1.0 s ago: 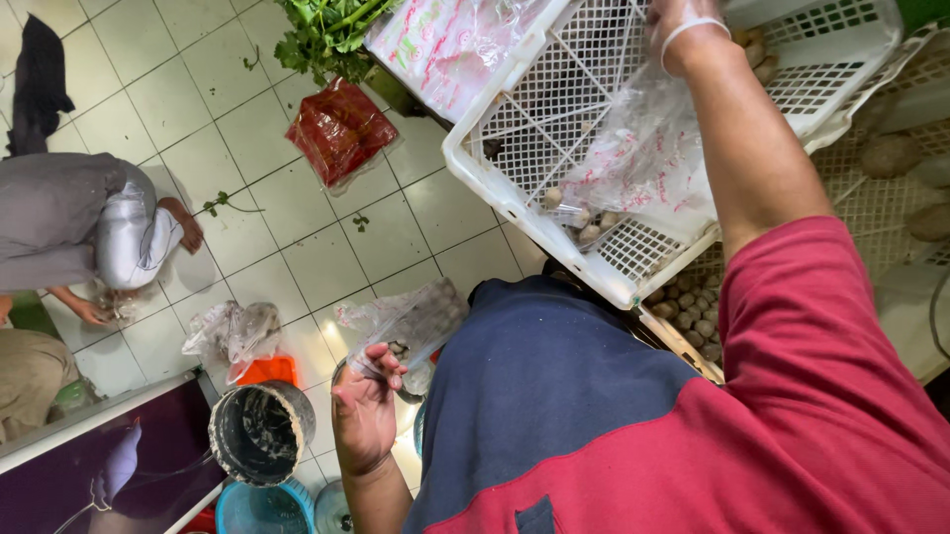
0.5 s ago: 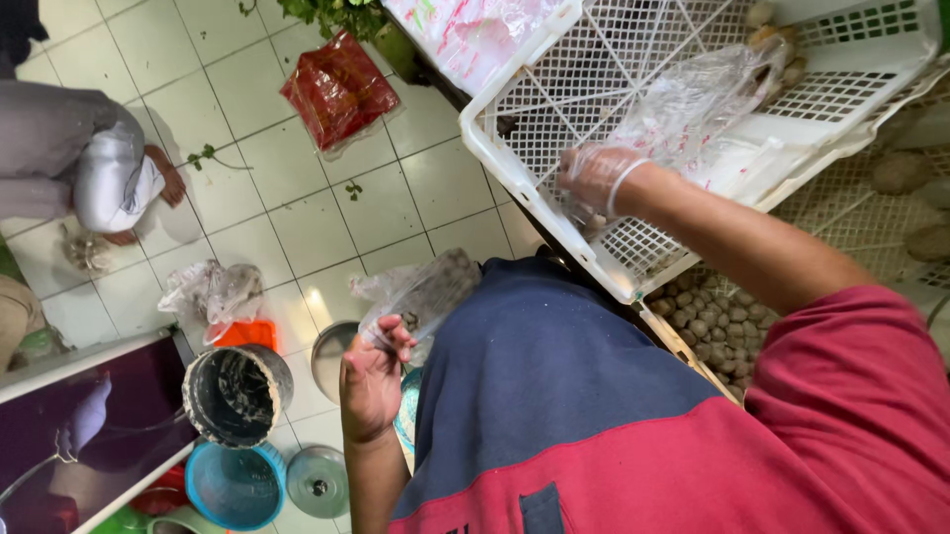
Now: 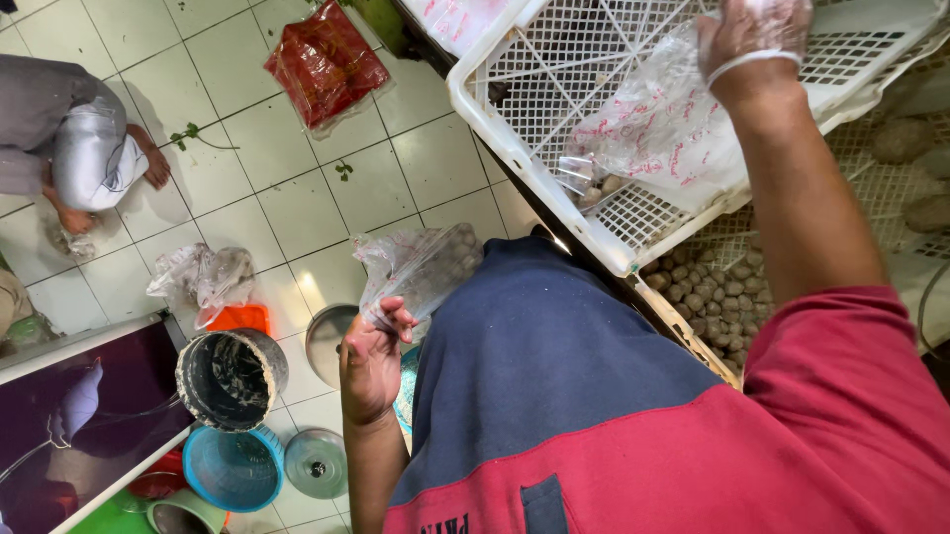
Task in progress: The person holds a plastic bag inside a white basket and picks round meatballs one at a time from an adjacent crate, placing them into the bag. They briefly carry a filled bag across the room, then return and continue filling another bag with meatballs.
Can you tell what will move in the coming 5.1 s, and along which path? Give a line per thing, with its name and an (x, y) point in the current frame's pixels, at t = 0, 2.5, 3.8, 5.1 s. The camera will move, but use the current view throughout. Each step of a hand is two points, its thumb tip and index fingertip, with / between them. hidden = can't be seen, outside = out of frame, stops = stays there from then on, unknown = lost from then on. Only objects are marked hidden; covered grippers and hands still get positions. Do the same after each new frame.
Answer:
clear plastic bag full of meatballs: (426, 270) (383, 82) stops
clear plastic bag with red print: (653, 126) hidden (770, 131) (741, 183)
left hand: (348, 345)/(395, 300) (383, 167)/(384, 185) (746, 80)/outside (593, 175)/(627, 151)
right hand: (679, 29)/(696, 19) (606, 289)/(639, 266) (673, 239)/(693, 232) (659, 191)/(689, 189)

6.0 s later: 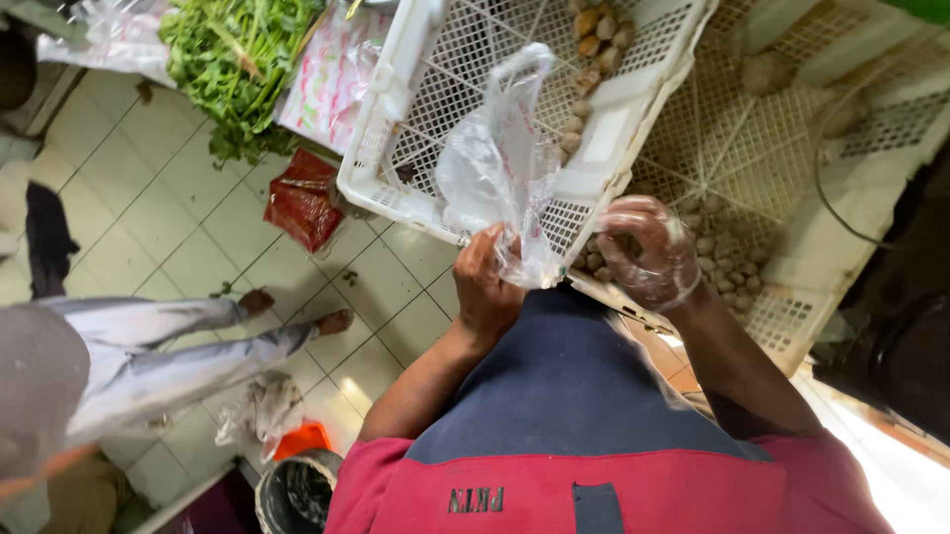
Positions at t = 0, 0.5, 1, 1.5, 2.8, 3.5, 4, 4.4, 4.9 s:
clear plastic bag with red print: (500, 166) (488, 177) (541, 177) (542, 161) (529, 173) (520, 172) (523, 176) (520, 176) (531, 157)
left hand: (516, 242)/(509, 227) (441, 197)/(415, 162) (462, 203)/(484, 192) (480, 185)/(502, 164) (478, 191)/(489, 186) (475, 189)/(485, 181) (473, 202)/(481, 187) (458, 203)/(465, 187) (491, 170)/(501, 159)
right hand: (604, 234)/(608, 227) (490, 224)/(510, 168) (512, 215)/(519, 202) (697, 223)/(703, 213) (646, 226)/(651, 210) (656, 237)/(645, 225) (618, 185)/(617, 165) (648, 239)/(645, 234) (661, 232)/(650, 224)

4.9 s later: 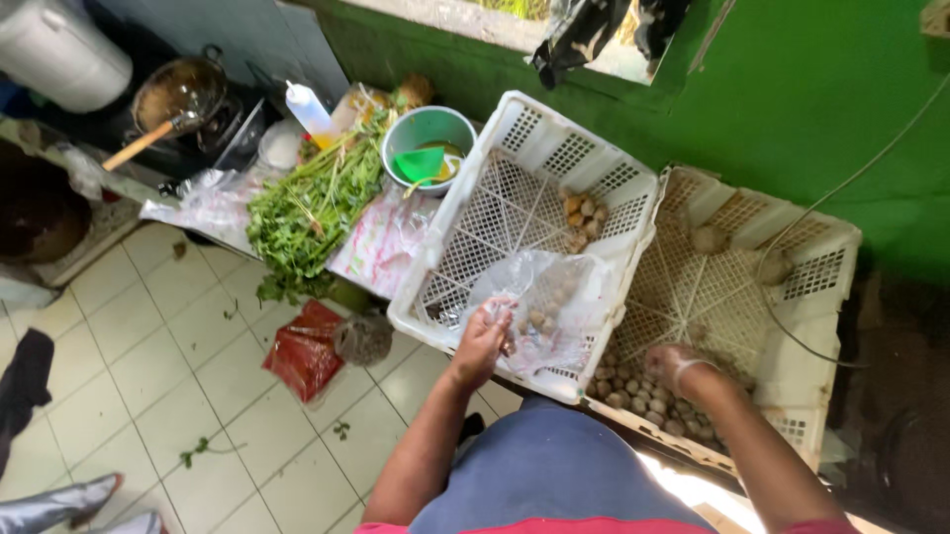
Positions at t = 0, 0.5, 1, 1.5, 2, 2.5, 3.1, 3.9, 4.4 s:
clear plastic bag with red print: (540, 304) (538, 301) (537, 304) (522, 311) (521, 326) (528, 320) (531, 320) stops
left hand: (508, 315)/(515, 306) (526, 309)/(531, 303) (520, 321)/(512, 298) (489, 325)/(485, 311) (484, 350)/(481, 335) (505, 342)/(496, 320) (499, 350)/(497, 320) stops
right hand: (655, 371)/(643, 365) (662, 382)/(662, 379) (652, 387)/(656, 382) (637, 344)/(636, 340) (650, 331)/(652, 317) (626, 363)/(615, 343) (610, 336)/(607, 313) (591, 364)/(583, 343) (657, 359)/(658, 352)

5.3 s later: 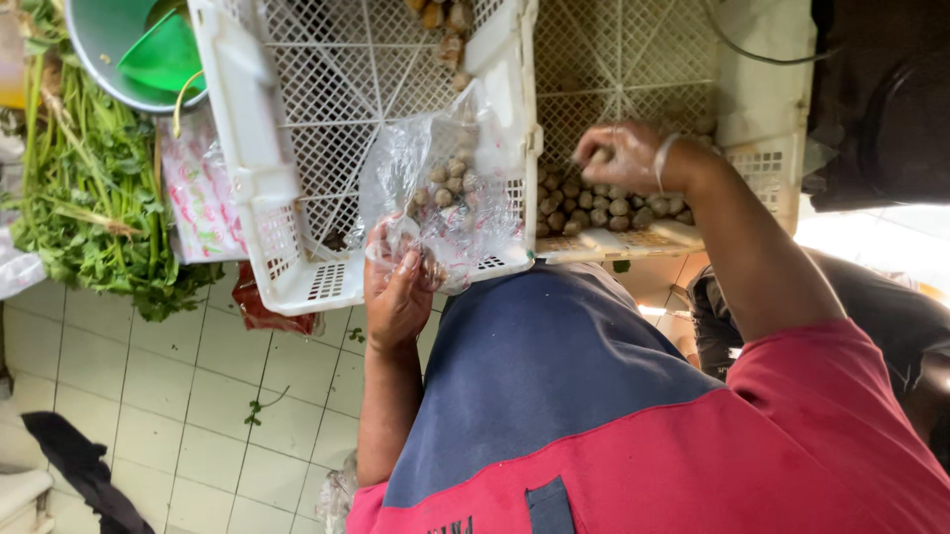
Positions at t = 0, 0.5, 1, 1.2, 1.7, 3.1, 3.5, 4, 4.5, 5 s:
round meatball: hidden hidden (585, 151) (480, 191) hidden hidden hidden hidden hidden hidden
right hand: (582, 180)/(577, 166) (623, 157)/(592, 143) (569, 173)/(564, 158) (524, 201)/(503, 167) (549, 240)/(517, 232) (611, 172)/(607, 151) (554, 199)/(540, 162) (589, 181)/(574, 176) (654, 168)/(642, 159) (624, 148)/(617, 140)

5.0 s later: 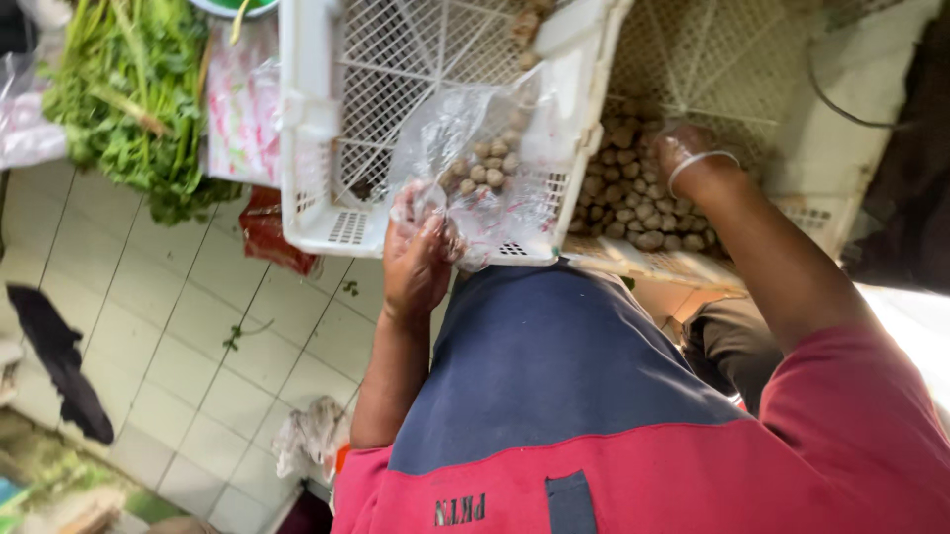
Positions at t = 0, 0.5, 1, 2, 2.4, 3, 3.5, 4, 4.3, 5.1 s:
right hand: (674, 170)/(669, 160) (673, 153)/(672, 146) (682, 80)/(686, 68) (696, 130)/(686, 108) (647, 171)/(642, 156) (712, 149)/(687, 125) (627, 151)/(624, 133) (632, 165)/(638, 151) (630, 145)/(625, 126) (598, 194)/(586, 150)

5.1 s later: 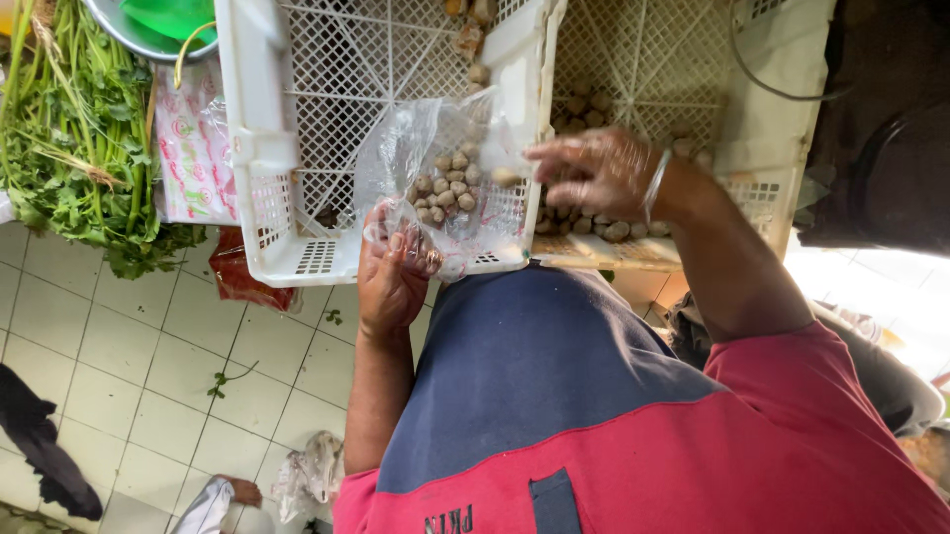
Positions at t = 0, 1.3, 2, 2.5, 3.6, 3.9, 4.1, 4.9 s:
left hand: (397, 237)/(385, 200) (404, 235)/(395, 191) (403, 235)/(396, 191) (399, 237)/(388, 196) (399, 233)/(390, 193) (400, 231)/(391, 190) (397, 236)/(385, 196) (437, 242)/(408, 218)
right hand: (557, 193)/(540, 152) (611, 163)/(595, 143) (597, 182)/(590, 179) (560, 191)/(553, 163) (645, 188)/(633, 177) (562, 203)/(544, 167) (604, 131)/(600, 114) (568, 199)/(540, 167)

